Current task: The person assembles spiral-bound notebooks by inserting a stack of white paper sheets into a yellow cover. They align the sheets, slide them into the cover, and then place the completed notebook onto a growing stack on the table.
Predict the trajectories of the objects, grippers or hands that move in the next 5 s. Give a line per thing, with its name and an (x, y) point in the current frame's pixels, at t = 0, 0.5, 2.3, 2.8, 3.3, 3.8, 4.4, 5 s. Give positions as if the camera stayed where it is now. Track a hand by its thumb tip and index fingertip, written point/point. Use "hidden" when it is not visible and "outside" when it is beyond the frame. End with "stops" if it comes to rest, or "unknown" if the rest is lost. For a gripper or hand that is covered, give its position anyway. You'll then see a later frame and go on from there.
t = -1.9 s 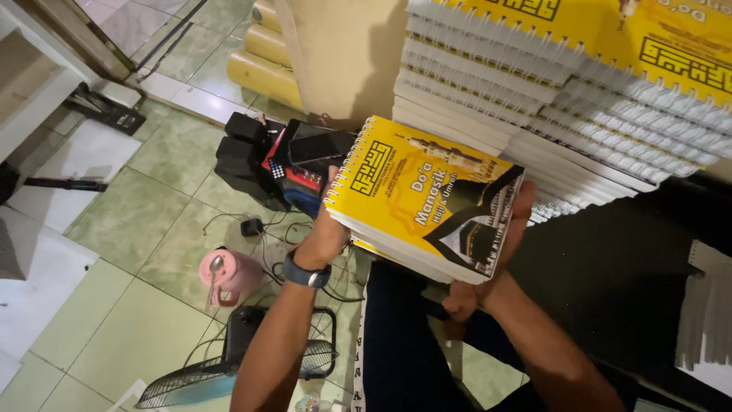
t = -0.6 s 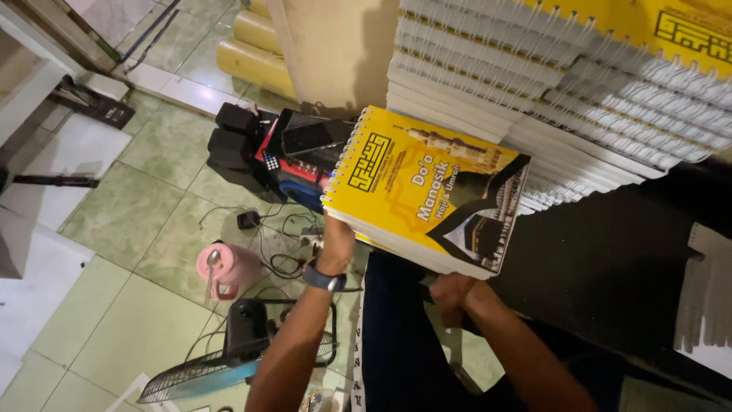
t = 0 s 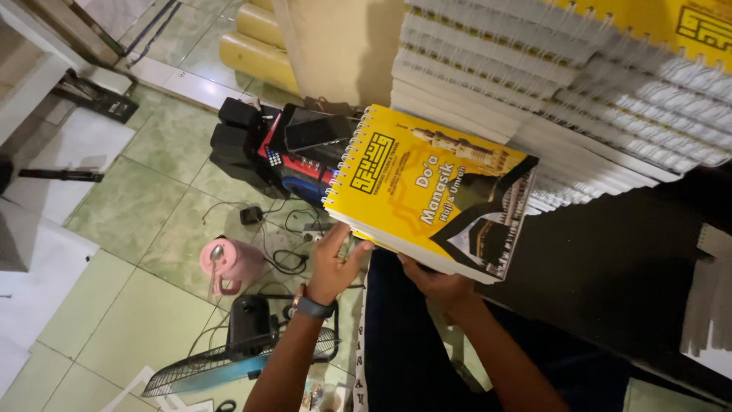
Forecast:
left hand: (373, 249)/(359, 214) (367, 244)/(358, 207) (343, 202)/(376, 114) (323, 199)/(374, 116) (370, 235)/(349, 116) (359, 228)/(350, 116) (358, 236)/(353, 110) (609, 377)/(585, 375)
right hand: (412, 265)/(420, 245) (411, 269)/(413, 243) (418, 299)/(451, 265) (430, 288)/(500, 214) (488, 313)/(544, 205) (499, 289)/(559, 198) (479, 287)/(561, 192) outside

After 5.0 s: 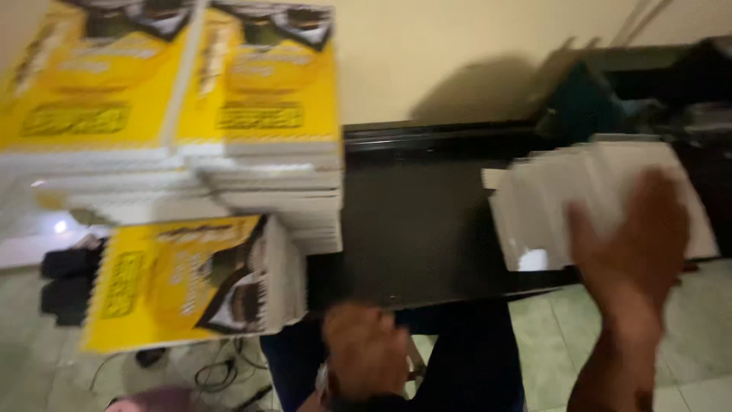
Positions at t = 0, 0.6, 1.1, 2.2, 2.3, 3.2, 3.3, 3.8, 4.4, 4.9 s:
small spiral notebook with yellow cover and white pages: (646, 195) (645, 210) (515, 270) (429, 274) (429, 275) (408, 208) (409, 209) (404, 175) (408, 173) (408, 170)
left hand: (401, 347)/(397, 352) (446, 275)/(431, 241) (436, 265)/(436, 249) (422, 253)/(411, 233) (422, 250)/(410, 231) (400, 262)/(398, 241) (393, 257)/(397, 241) (394, 203)/(391, 192) (398, 207)/(395, 195) (400, 205)/(396, 194)
right hand: (578, 215)/(655, 178) (604, 242)/(621, 216) (555, 298)/(554, 275) (445, 245)/(444, 235) (445, 247)/(443, 236) (423, 192)/(427, 176) (426, 217)/(427, 198) (417, 210)/(418, 192) stops

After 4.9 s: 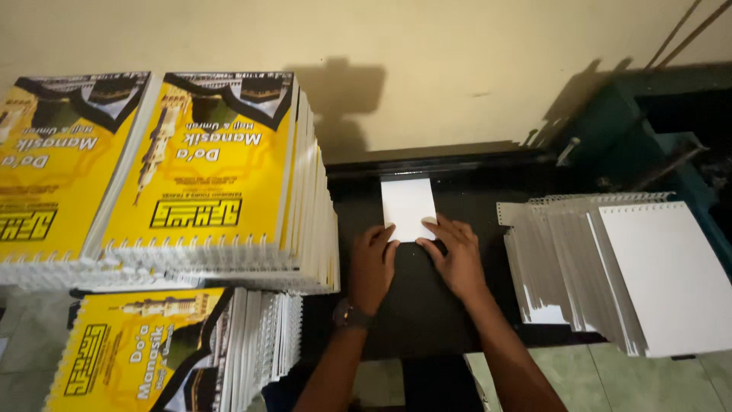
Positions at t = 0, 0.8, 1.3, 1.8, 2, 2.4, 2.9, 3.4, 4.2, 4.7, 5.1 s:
small spiral notebook with yellow cover and white pages: (408, 208) (407, 208) (408, 208) (407, 206) (407, 209) (408, 248) (432, 286) (440, 286) (435, 279) (433, 276) (445, 267)
left hand: (399, 245)/(396, 232) (394, 249)/(394, 232) (396, 247)/(395, 230) (394, 249)/(395, 230) (389, 254)/(395, 234) (394, 305)/(396, 284) (392, 287)/(389, 263) (405, 284)/(397, 273) (397, 278)/(390, 273) (389, 283)/(389, 273) (395, 284)/(394, 276)
right hand: (421, 247)/(424, 229) (421, 251)/(423, 230) (422, 249)/(424, 229) (418, 250)/(425, 221) (421, 245)/(430, 216) (423, 263)/(421, 248) (452, 280)/(450, 270) (449, 291)/(458, 279) (458, 281)/(460, 268) (457, 279)/(462, 266) (466, 276)/(470, 263)

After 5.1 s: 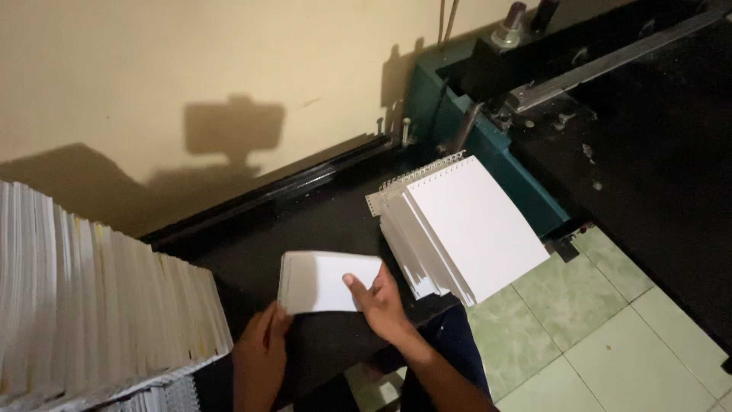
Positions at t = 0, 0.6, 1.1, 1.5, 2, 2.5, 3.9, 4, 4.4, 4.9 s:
small spiral notebook with yellow cover and white pages: (329, 283) (326, 283) (320, 328) (311, 338) (322, 340) (325, 356) (308, 301) (311, 302) (303, 308) (336, 268)
left hand: (283, 321)/(286, 311) (280, 317)/(274, 306) (298, 334)/(322, 325) (281, 347)/(308, 324) (300, 352)/(315, 341) unknown
right hand: (348, 284)/(354, 268) (359, 281)/(354, 271) (330, 393)/(321, 349) (338, 350)/(328, 327) (332, 278)/(356, 253) (328, 321)/(320, 311) (342, 302)/(346, 277) (343, 300)/(344, 278) (331, 311)/(330, 287) (361, 290)/(364, 268)

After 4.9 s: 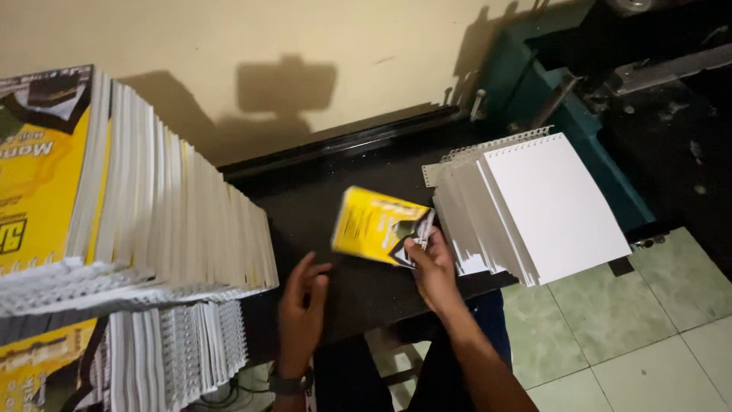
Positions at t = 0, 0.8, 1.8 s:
small spiral notebook with yellow cover and white pages: (383, 228) (390, 262) (366, 251)
left hand: (323, 286)/(314, 259) (362, 271)/(372, 258) (334, 262)/(332, 247)
right hand: (405, 252)/(410, 233) (389, 300)/(384, 276) (406, 252)/(407, 224)

